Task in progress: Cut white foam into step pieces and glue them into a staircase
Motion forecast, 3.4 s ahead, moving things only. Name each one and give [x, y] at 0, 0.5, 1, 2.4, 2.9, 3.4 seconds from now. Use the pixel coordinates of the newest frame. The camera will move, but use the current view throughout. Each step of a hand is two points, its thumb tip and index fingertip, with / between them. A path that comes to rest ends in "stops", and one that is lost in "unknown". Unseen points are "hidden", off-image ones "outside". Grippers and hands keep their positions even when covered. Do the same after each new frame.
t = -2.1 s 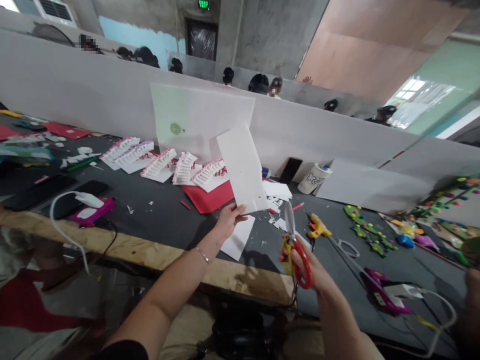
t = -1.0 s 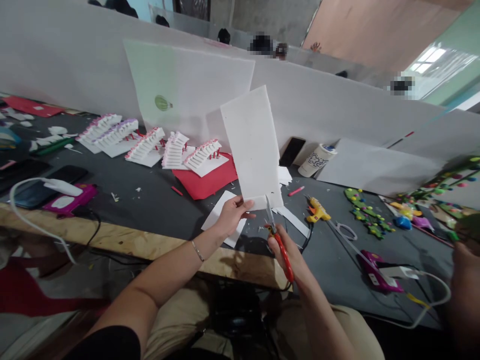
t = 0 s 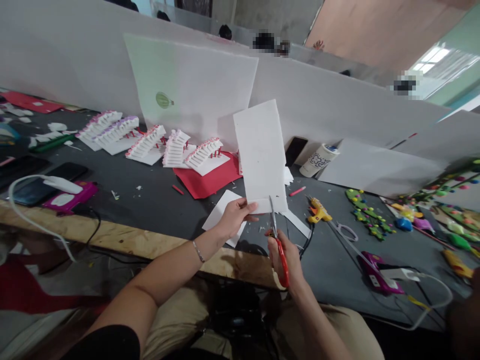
red and yellow handled scissors: [277, 240] [278, 240] [275, 241] [290, 247] [291, 245] [280, 236]
long white foam sheet: [261, 158] [261, 157] [261, 156] [268, 156] [271, 157] [271, 159]
left hand: [261, 205]/[260, 205] [261, 205]/[261, 204] [259, 205]/[258, 204] [255, 203]/[252, 197] [264, 210]/[260, 201] [265, 211]/[263, 203]
right hand: [266, 238]/[264, 239] [266, 236]/[267, 241] [267, 237]/[263, 238] [284, 243]/[275, 249] [280, 240]/[274, 246] [268, 232]/[265, 229]

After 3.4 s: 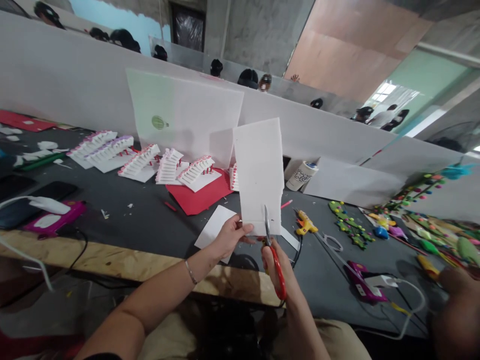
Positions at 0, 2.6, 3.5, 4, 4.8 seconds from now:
red and yellow handled scissors: [271, 250] hidden [290, 262] stops
long white foam sheet: [259, 177] [255, 178] [238, 183] [232, 194] [232, 196]
small white foam step piece: [255, 228] [256, 231] [261, 228] [267, 230] [267, 233]
left hand: [256, 225]/[254, 218] [256, 225]/[250, 222] [261, 229]/[254, 221] [263, 232]/[262, 234] [265, 238]/[261, 235]

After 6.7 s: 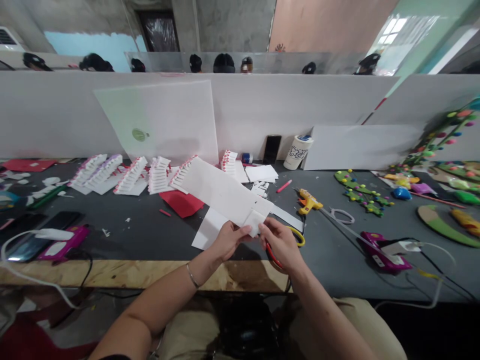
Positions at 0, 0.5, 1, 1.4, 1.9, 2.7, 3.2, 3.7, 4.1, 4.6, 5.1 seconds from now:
red and yellow handled scissors: [279, 250] [279, 250] [279, 250] [279, 250] [279, 250] [279, 250] [279, 250] [279, 250] [279, 250] [279, 250] [272, 242]
long white foam sheet: [223, 194] [218, 194] [219, 193] [239, 191] [222, 188] [259, 231] [236, 253] [255, 238] [248, 212] [265, 163] [245, 166]
small white foam step piece: [255, 223] [256, 223] [260, 223] [278, 212] [285, 209] [249, 189] [221, 202] [225, 198] [229, 177] [202, 194] [214, 207]
left hand: [254, 228]/[254, 222] [256, 230]/[255, 223] [250, 227]/[251, 222] [242, 223]/[242, 218] [278, 212]/[281, 209] [266, 203]/[261, 192] [238, 218]/[235, 208] [239, 212]/[242, 203] [230, 205]/[239, 201] [203, 198]/[200, 197] [218, 210]/[212, 209]
right hand: [260, 222]/[259, 230] [257, 224]/[259, 232] [262, 222]/[264, 231] [279, 218]/[279, 223] [282, 215]/[278, 214] [291, 219]/[309, 194] [272, 227]/[274, 208] [278, 212]/[275, 201] [254, 195]/[244, 189] [281, 237]/[278, 234] [286, 252]/[278, 240]

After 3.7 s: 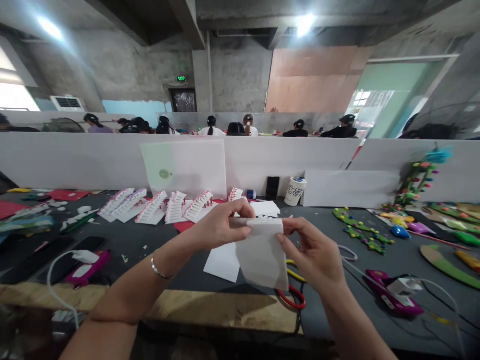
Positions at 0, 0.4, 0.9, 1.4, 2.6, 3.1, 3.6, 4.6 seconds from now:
red and yellow handled scissors: [289, 288] [289, 288] [289, 288] [282, 275] [275, 277] [274, 273] [272, 276] [273, 282]
long white foam sheet: [263, 253] [257, 233] [268, 199] [253, 201] [281, 210] [281, 204] [290, 210] [314, 210]
small white foam step piece: [241, 222] [243, 208] [219, 222] [227, 235] [238, 241] [239, 238] [240, 238] [248, 239]
left hand: [251, 232]/[252, 226] [244, 227]/[250, 226] [220, 225]/[216, 225] [231, 238]/[225, 238] [242, 243]/[239, 245] [244, 240]/[240, 241] [246, 242]/[242, 241] [252, 243]/[249, 244]
right hand: [279, 235]/[276, 227] [261, 221]/[253, 217] [288, 268]/[286, 266] [296, 288]/[287, 275] [277, 291]/[275, 297] [270, 280]/[276, 295] [269, 286]/[274, 299] [271, 278]/[269, 300]

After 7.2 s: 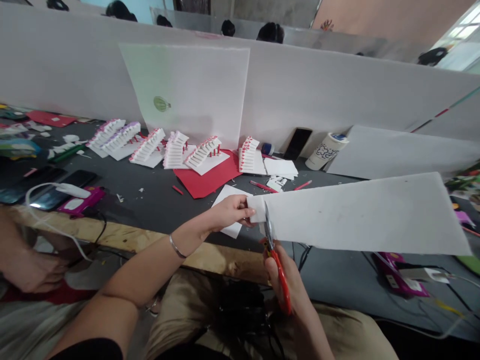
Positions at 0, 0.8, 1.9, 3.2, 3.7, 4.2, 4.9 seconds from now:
red and yellow handled scissors: [273, 250] [273, 254] [277, 250] [310, 250] [331, 242] [352, 244] [326, 254]
long white foam sheet: [359, 215] [359, 220] [348, 217] [311, 219] [311, 219] [329, 198] [253, 181]
small white foam step piece: [257, 209] [258, 213] [262, 215] [235, 210] hidden hidden hidden
left hand: [262, 215]/[258, 212] [264, 220]/[259, 217] [270, 221]/[263, 220] [237, 209]/[235, 203] [274, 208]/[271, 202] [279, 201]/[274, 199] [263, 227]/[251, 215]
right hand: [264, 256]/[259, 244] [263, 256]/[259, 247] [266, 245]/[260, 249] [297, 245]/[295, 250] [318, 238]/[313, 240] [330, 240]/[338, 232] [315, 257]/[302, 243]

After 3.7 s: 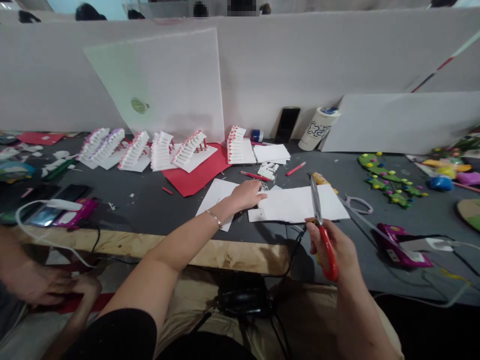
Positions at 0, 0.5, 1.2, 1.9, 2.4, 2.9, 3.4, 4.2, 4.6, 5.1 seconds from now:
red and yellow handled scissors: [321, 225] [341, 225] [313, 238] [289, 265] [285, 257] [279, 255] stops
long white foam sheet: [299, 204] [308, 181] [220, 174] [235, 177] [247, 188] [240, 188] [239, 188] [233, 191] [242, 191] [239, 193]
left hand: [265, 197]/[262, 192] [265, 190]/[261, 188] [247, 219]/[237, 208] [251, 224]/[244, 211] [259, 229]/[251, 218] [254, 229]/[247, 217] [253, 231]/[246, 219] [248, 218]/[244, 211] [255, 223]/[253, 215] [254, 224]/[251, 215]
right hand: [306, 223]/[305, 225] [317, 223]/[328, 214] [301, 243]/[290, 230] [287, 269]/[269, 261] [279, 263]/[264, 252] [269, 257]/[260, 253] [266, 257]/[262, 262] [266, 260]/[259, 256] [269, 259]/[260, 254] [265, 256]/[263, 259]

